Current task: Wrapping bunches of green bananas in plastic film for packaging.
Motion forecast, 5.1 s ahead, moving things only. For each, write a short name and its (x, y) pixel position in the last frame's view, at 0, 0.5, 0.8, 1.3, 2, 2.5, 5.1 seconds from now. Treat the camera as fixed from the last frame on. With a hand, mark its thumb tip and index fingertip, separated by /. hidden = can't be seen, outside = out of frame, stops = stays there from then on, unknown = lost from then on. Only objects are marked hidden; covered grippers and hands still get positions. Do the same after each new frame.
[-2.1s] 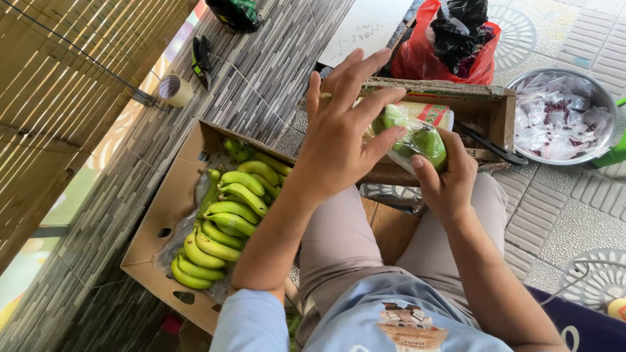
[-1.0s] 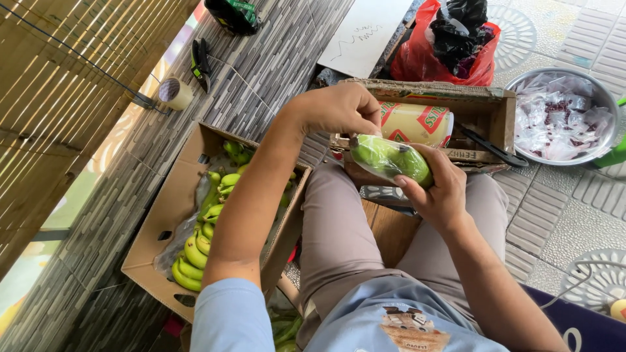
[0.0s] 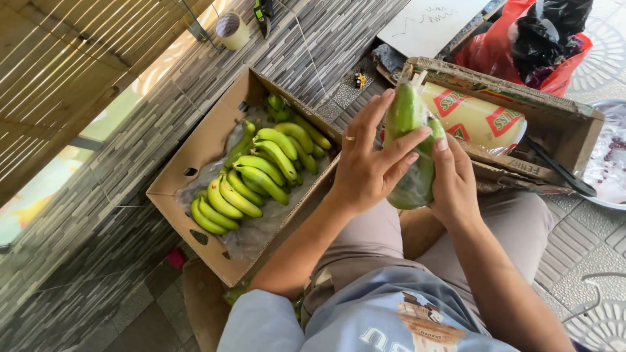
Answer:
bunch of green bananas in plastic film: (411, 147) (403, 147) (395, 149) (392, 156) (393, 167) (370, 173) (242, 304)
left hand: (417, 153)/(429, 130) (399, 169)/(373, 123) (372, 144)/(362, 112) (377, 131)/(371, 135) (382, 141)/(376, 140) (364, 140)/(363, 149) (259, 291)/(243, 314)
right hand: (441, 138)/(423, 142) (435, 140)/(416, 148) (418, 151)/(412, 148) (399, 165)/(413, 148) (395, 182)/(404, 154) (386, 180)/(386, 158) unknown

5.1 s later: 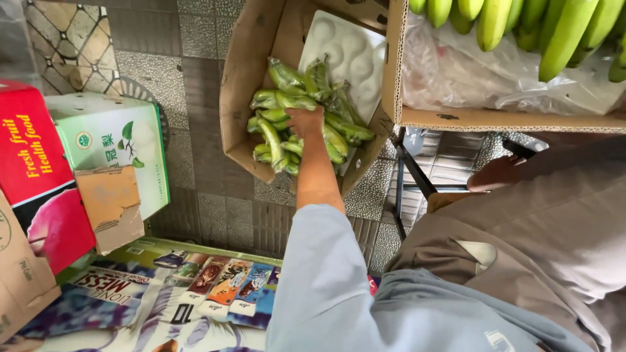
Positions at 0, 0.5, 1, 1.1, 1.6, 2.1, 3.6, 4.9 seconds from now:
bunch of green bananas in plastic film: (291, 101) (277, 100) hidden hidden hidden hidden hidden hidden
pair of green bananas: (577, 29) (577, 29) (577, 29) (577, 29) outside outside outside outside
left hand: (321, 106)/(283, 110) (319, 101)/(286, 94) (554, 2)/outside (595, 10)/outside outside outside outside outside

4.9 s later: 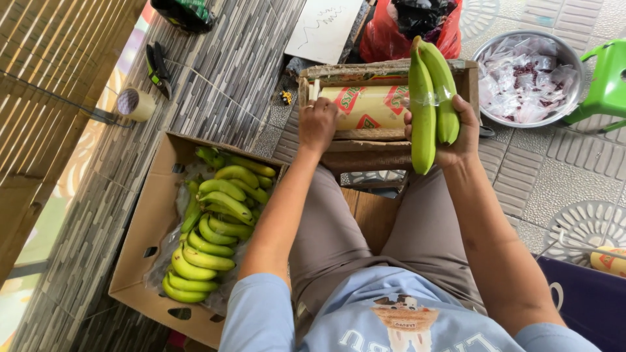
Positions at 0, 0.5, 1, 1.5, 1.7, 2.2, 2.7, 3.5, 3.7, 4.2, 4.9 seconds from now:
pair of green bananas: (432, 101) (449, 100) (491, 94) (468, 106) (475, 120) (397, 123) (407, 125) (391, 121) (392, 122) (392, 119) (378, 102)
left hand: (339, 114)/(335, 110) (331, 104)/(329, 105) (348, 71)/(350, 81) (413, 85)/(416, 88) (400, 56)/(404, 64) (412, 56)/(388, 70) (404, 121)/(400, 129) (341, 169)/(344, 157) (366, 131)/(347, 126) (361, 77)/(345, 98) (345, 80)/(348, 90)
right hand: (455, 95)/(421, 99) (470, 91)/(437, 97) (526, 80)/(469, 73) (505, 94)/(452, 84) (513, 116)/(452, 104) (412, 108)/(390, 117) (416, 92)/(399, 108) (403, 110)/(404, 117) (402, 110)/(403, 116) (398, 120)/(398, 112) (394, 124)/(395, 90)

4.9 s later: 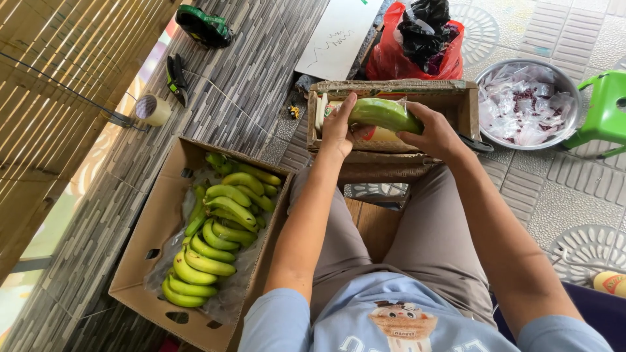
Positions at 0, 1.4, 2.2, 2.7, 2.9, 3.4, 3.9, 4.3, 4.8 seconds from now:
pair of green bananas: (383, 115) (385, 121) (379, 126) (380, 122) (381, 125) (369, 123) (357, 116) (354, 109) (359, 118)
left hand: (353, 94)/(355, 104) (344, 105)/(352, 112) (318, 111)/(333, 105) (328, 108)/(334, 105) (361, 108)/(341, 116) (348, 123)/(344, 121) (331, 113)/(336, 107) (336, 115)/(339, 98) (334, 96)/(339, 113)
right hand: (398, 137)/(400, 105) (420, 117)/(407, 119) (417, 124)/(406, 126) (422, 115)/(414, 114) (420, 121)/(413, 112) (419, 126)/(401, 134) (399, 135)/(392, 138) (400, 119)/(394, 124) (401, 122)/(404, 114)

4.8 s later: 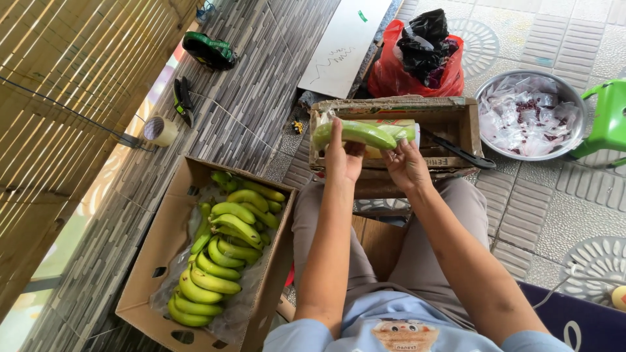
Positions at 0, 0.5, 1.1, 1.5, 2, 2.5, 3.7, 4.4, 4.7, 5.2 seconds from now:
pair of green bananas: (360, 135) (362, 139) (365, 142) (368, 144) (372, 160) (369, 180) (370, 196) (366, 197) (358, 209) (362, 199)
black knife: (461, 153) (461, 153) (461, 153) (461, 153) (461, 153) (447, 144) (367, 156) (448, 160) (480, 160) (454, 133)
left hand: (334, 116)/(341, 130) (330, 139)/(329, 126) (332, 154)/(335, 127) (343, 156)/(345, 139) (353, 147)/(351, 150) (353, 183)/(352, 177) (353, 198)/(356, 195) (347, 199)/(347, 198) (340, 205)/(342, 203) (342, 196)/(345, 189)
right hand: (403, 138)/(406, 130) (403, 149)/(395, 148) (394, 126)/(381, 146) (391, 139)/(391, 136) (383, 171)/(390, 161) (450, 151)/(457, 145) (385, 152)/(371, 150) (484, 159)/(460, 154) (522, 158)/(496, 156) (479, 145)/(477, 134)

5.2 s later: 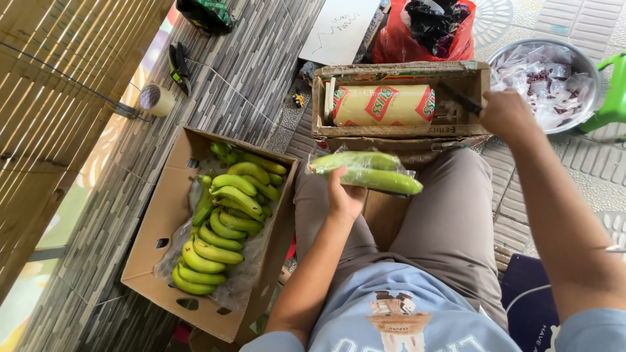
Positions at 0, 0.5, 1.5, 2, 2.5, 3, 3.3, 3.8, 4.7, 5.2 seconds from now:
pair of green bananas: (365, 171) (377, 137) (400, 162) (398, 168) (393, 169) (391, 176) (395, 181) (402, 185) (413, 173) (421, 179)
left hand: (344, 168)/(348, 161) (354, 133)/(362, 133) (397, 107)/(411, 92) (410, 118)/(404, 121) (381, 97)/(381, 98) (375, 89)/(374, 93) (394, 108)/(393, 113) (436, 109)/(434, 119) (395, 90)/(394, 102) (438, 93)/(432, 103)
right hand: (489, 114)/(487, 102) (383, 157)/(367, 152) (401, 174)/(393, 149) (391, 178)/(393, 174) (382, 182)/(384, 167) (378, 193)/(378, 166) (384, 198)/(383, 171) (409, 194)/(393, 184) (423, 203)/(388, 163) (422, 208)/(403, 168)

